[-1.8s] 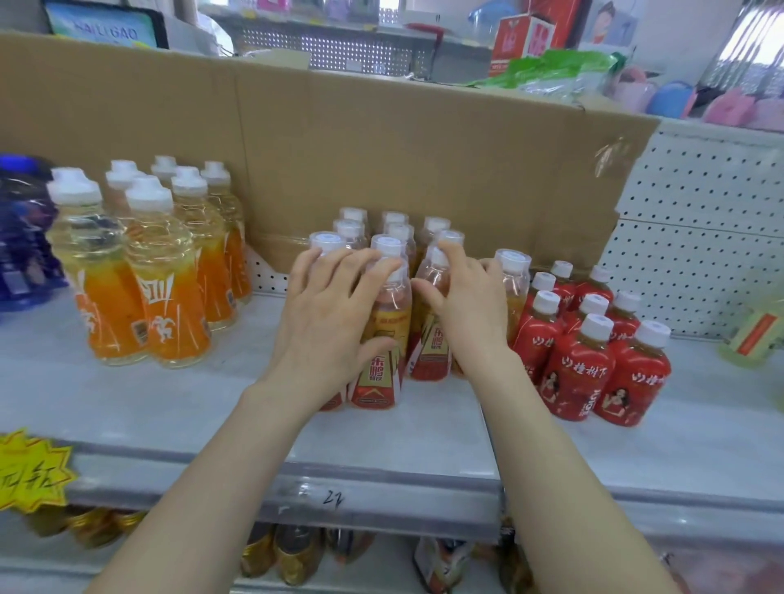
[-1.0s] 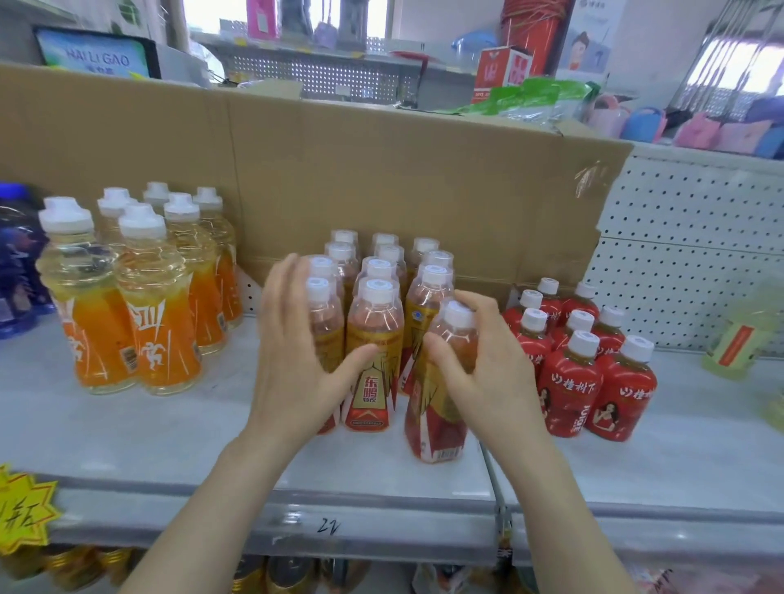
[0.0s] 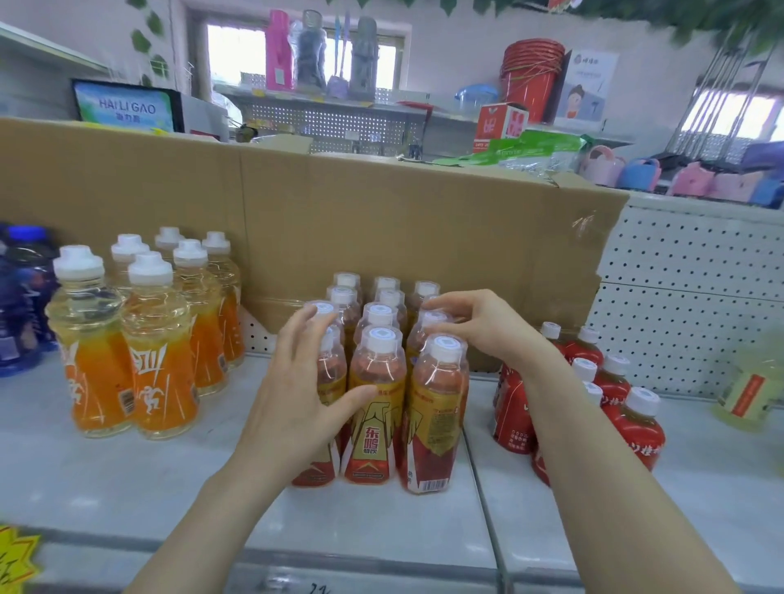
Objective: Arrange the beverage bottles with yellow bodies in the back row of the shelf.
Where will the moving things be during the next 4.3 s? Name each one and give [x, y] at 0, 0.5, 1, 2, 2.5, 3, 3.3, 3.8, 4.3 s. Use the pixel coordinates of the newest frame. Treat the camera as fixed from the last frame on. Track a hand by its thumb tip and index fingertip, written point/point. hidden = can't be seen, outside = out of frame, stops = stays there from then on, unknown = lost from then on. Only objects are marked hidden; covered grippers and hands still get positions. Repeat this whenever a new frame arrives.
amber drink bottle with gold and red label: [425, 355] [437, 367] stops
amber drink bottle with gold and red label: [321, 404] [317, 404] [321, 402] [338, 401] [331, 403] stops
small red juice bottle: [527, 364] [527, 364] [527, 364] [527, 364] [527, 364] [527, 364] [540, 368] [563, 377] [595, 374]
small red juice bottle: [611, 385] [611, 385] [611, 385] [611, 385] [611, 385] [611, 385] [611, 385] [628, 383] [628, 383]
small red juice bottle: [575, 438] [575, 438] [575, 438] [575, 438] [575, 438] [682, 449] [748, 445] stops
small red juice bottle: [635, 437] [635, 437] [635, 437] [635, 437] [635, 437] [672, 442] stops
left hand: [375, 386]/[337, 308] [368, 407]/[287, 314] [368, 406]/[309, 323] [362, 384]/[323, 320] [579, 404]/[568, 367] [666, 445]/[635, 387] [625, 354]/[602, 343] [571, 360]/[566, 342] [589, 360]/[583, 341]
right hand: [426, 328]/[421, 308] [464, 304]/[455, 299] [430, 366]/[440, 332] [440, 367]/[455, 332] [603, 414]/[603, 396] [654, 398]/[648, 397] [659, 355]/[649, 362] [624, 365]/[618, 354] [612, 360]/[607, 350]

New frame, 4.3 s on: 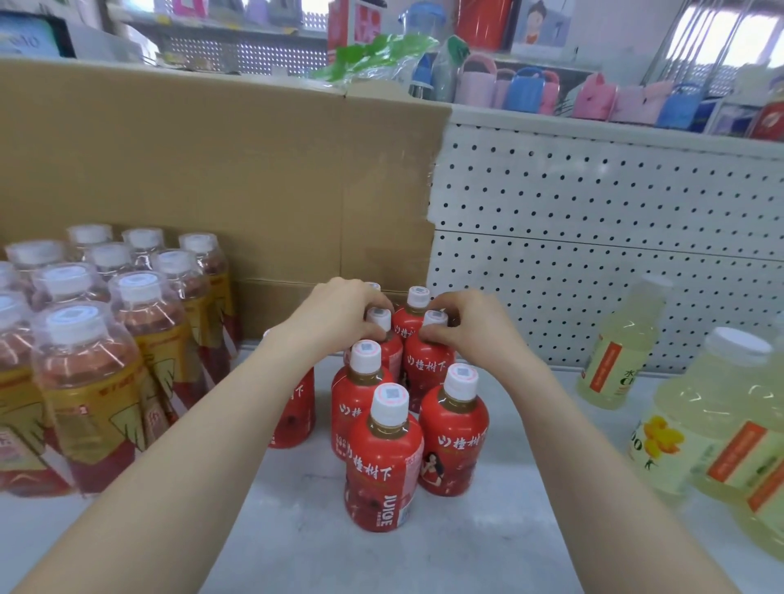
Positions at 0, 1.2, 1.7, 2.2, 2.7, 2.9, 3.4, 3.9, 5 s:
small red juice bottle: [380, 349] [363, 357] [363, 357] [363, 357] [348, 383] stops
small red juice bottle: [413, 321] [413, 321] [411, 349] stops
small red juice bottle: [429, 358] [456, 347] stops
small red juice bottle: [359, 402] [359, 402] [359, 402] [359, 402] [359, 402] [359, 402] [325, 472] [314, 481] [330, 473]
small red juice bottle: [382, 462] [382, 462] [382, 462] [382, 462] [382, 462] [382, 462] [387, 536] [469, 418] [416, 468]
small red juice bottle: [450, 435] [450, 435] [450, 435] [450, 435] [440, 417] [411, 398] [411, 388] stops
left hand: [384, 330]/[392, 305] [375, 298]/[380, 293] [365, 302]/[377, 292] [361, 308]/[376, 298] [361, 359]/[370, 338] [362, 366]/[368, 341] [357, 419]/[369, 398] [340, 433]/[356, 380] [295, 345]/[291, 313]
right hand: [419, 329]/[423, 316] [435, 307]/[436, 289] [410, 312]/[410, 304] [446, 309]/[441, 305] [429, 385]/[432, 359] [408, 370]/[410, 339] [389, 464]/[409, 445] [471, 366]/[475, 338] [414, 415]/[407, 379]

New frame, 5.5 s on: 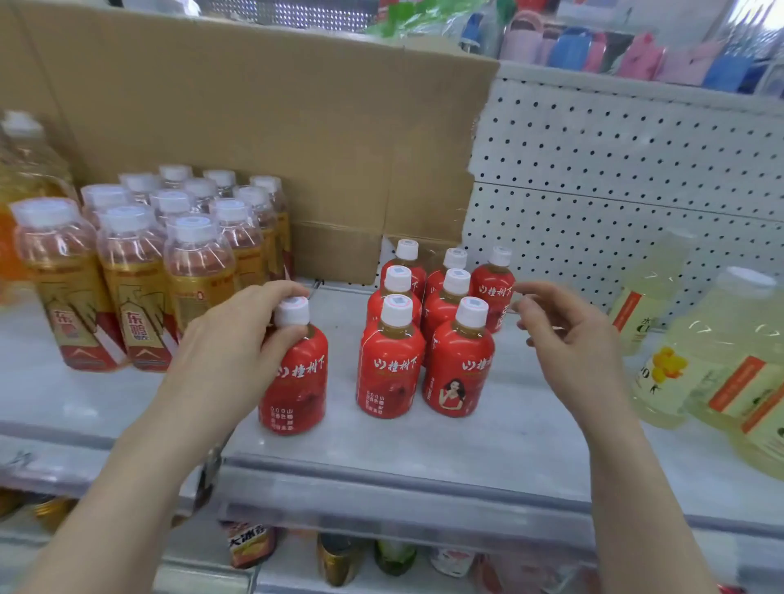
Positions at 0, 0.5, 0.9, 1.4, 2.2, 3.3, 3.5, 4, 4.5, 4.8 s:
small red juice bottle: [293, 371] [476, 419] [462, 418] [388, 404] [375, 403] [387, 396] [386, 398] [374, 401] [373, 402] [379, 395]
small red juice bottle: [491, 290] [491, 290] [492, 294] [527, 370] [457, 408] [457, 397] stops
left hand: [303, 323]/[305, 289] [490, 369]/[503, 336] [477, 365]/[489, 322] [398, 364]/[405, 319] [416, 364]/[406, 313] [392, 348]/[420, 314] [403, 353]/[411, 324] [416, 346]/[416, 310] [394, 349]/[414, 316] [393, 343]/[416, 308]
right hand: [523, 301]/[511, 290] [517, 363]/[511, 360] [516, 267]/[513, 232] [533, 329]/[531, 307] [459, 362]/[456, 340] [467, 356]/[458, 320] [469, 352]/[459, 316] [465, 351]/[456, 317] [459, 352]/[455, 315] [466, 350]/[457, 315]

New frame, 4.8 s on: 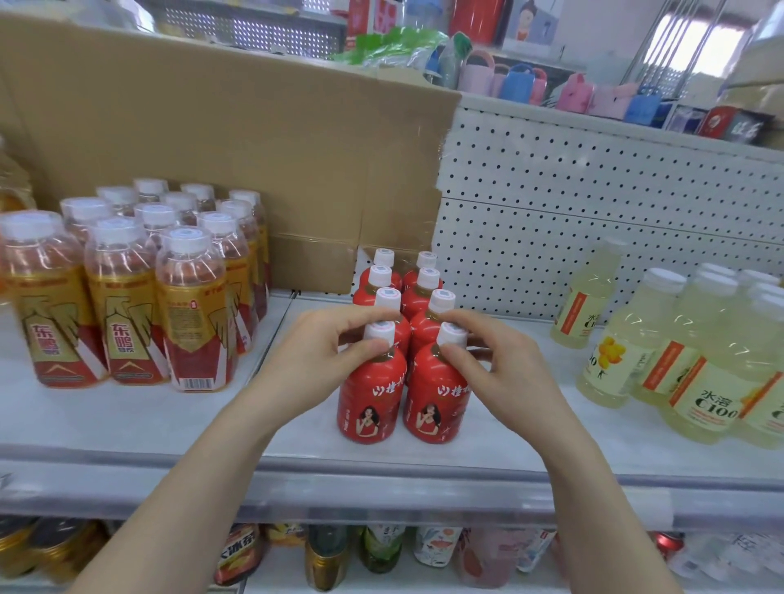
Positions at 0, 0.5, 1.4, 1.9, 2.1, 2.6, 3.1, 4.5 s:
small red juice bottle: [371, 389] [377, 387] [390, 380] [393, 382] [401, 380] [407, 383] stops
small red juice bottle: [437, 389] [437, 385] [446, 380] [446, 380] [449, 380] stops
pale yellow C100 bottle: [628, 340] [628, 340] [628, 340] [628, 340] [628, 340] [628, 340] [634, 344] [594, 326]
pale yellow C100 bottle: [725, 374] [725, 374] [725, 374] [725, 374] [725, 374] [747, 375] [769, 376] [622, 287]
left hand: [383, 341]/[402, 310] [413, 356]/[387, 294] [368, 267]/[403, 296] [386, 305]/[397, 301] [396, 313]/[402, 300] [502, 284]/[517, 256] [675, 304]/[647, 267] [631, 283]/[591, 253]
right hand: [446, 346]/[437, 315] [431, 353]/[446, 311] [444, 325]/[444, 312] [454, 331]/[454, 321] [459, 331]/[457, 322] [708, 293]/[717, 264] [768, 316]/[764, 294] [709, 281]/[695, 267]

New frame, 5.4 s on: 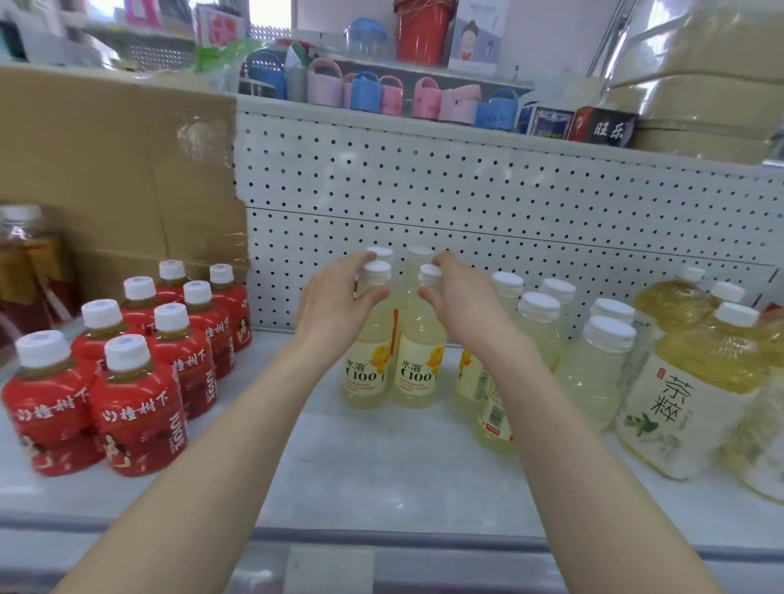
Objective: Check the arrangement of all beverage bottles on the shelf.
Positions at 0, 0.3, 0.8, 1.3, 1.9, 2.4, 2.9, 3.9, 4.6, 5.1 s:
pale yellow C100 bottle: [369, 339] [373, 334] [372, 332] [387, 329] [395, 318] stops
pale yellow C100 bottle: [420, 339] [420, 339] [421, 340] [430, 334] [439, 321] stops
pale yellow C100 bottle: [514, 377] [514, 377] [514, 377] [514, 377] [515, 379] [371, 366] [384, 356] [395, 351] stops
pale yellow C100 bottle: [586, 392] [586, 392] [586, 392] [586, 392] [567, 406] [448, 376] [437, 358] [442, 354] stops
pale yellow C100 bottle: [488, 349] [488, 349] [488, 349] [488, 349] [488, 349] [488, 349] [488, 349] [496, 348] [369, 398] [358, 399]
pale yellow C100 bottle: [597, 361] [597, 361] [597, 361] [597, 361] [597, 361] [597, 361] [597, 361] [598, 386] [477, 404] [468, 398]
left hand: [387, 284]/[373, 250] [390, 283]/[378, 248] [388, 320]/[352, 288] [406, 319]/[376, 290] [562, 327]/[549, 290] [395, 308]/[381, 277] [412, 304]/[397, 270] [511, 302]/[528, 286] [400, 333]/[404, 292] [398, 322]/[396, 276]
right hand: [422, 286]/[434, 266] [422, 287]/[435, 267] [427, 284]/[433, 261] [441, 287]/[447, 260] [574, 343]/[589, 314] [446, 317]/[462, 290] [437, 302]/[458, 271] [604, 329]/[620, 306] [468, 342]/[482, 309] [467, 340]/[473, 301]

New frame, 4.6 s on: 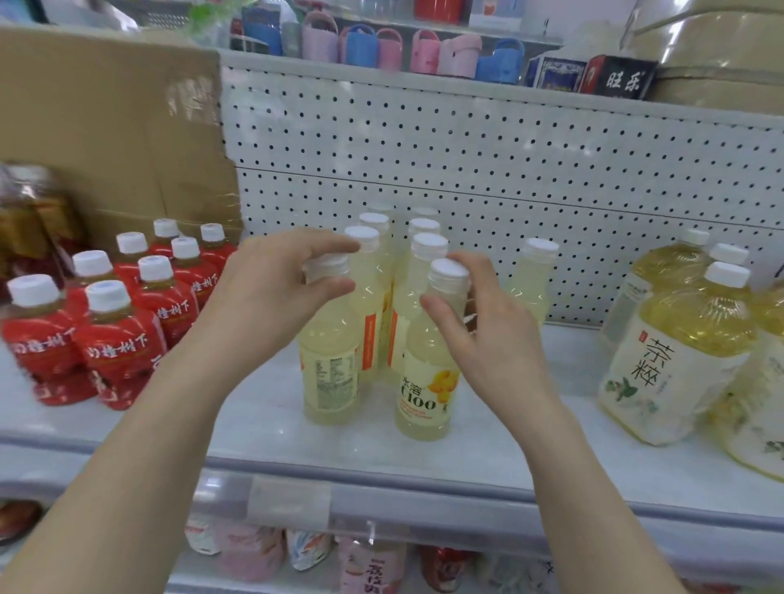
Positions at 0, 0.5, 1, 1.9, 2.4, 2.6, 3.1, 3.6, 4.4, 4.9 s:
pale yellow C100 bottle: [377, 258] [377, 258] [377, 258] [377, 258] [377, 258] [377, 258] [377, 258] [377, 258] [381, 250] [383, 243]
pale yellow C100 bottle: [330, 345] [319, 346] [342, 353] stops
pale yellow C100 bottle: [524, 304] [524, 304] [524, 304] [524, 304] [524, 304] [524, 304] [524, 304] [524, 304] [504, 292] [429, 236]
left hand: [355, 280]/[362, 240] [352, 269]/[356, 225] [362, 281]/[380, 252] [350, 234]/[365, 241] [355, 267]/[373, 248] [351, 247]/[370, 233] [379, 228]/[385, 211] [367, 194]/[372, 181] [366, 207]/[381, 204] [365, 207]/[379, 206]
right hand: [426, 293]/[446, 262] [427, 291]/[438, 253] [424, 283]/[413, 254] [455, 239]/[435, 239] [429, 248]/[413, 242] [447, 238]/[430, 229] [415, 226]/[410, 214] [428, 192]/[430, 180] [509, 249]/[509, 231] [437, 216]/[428, 201]

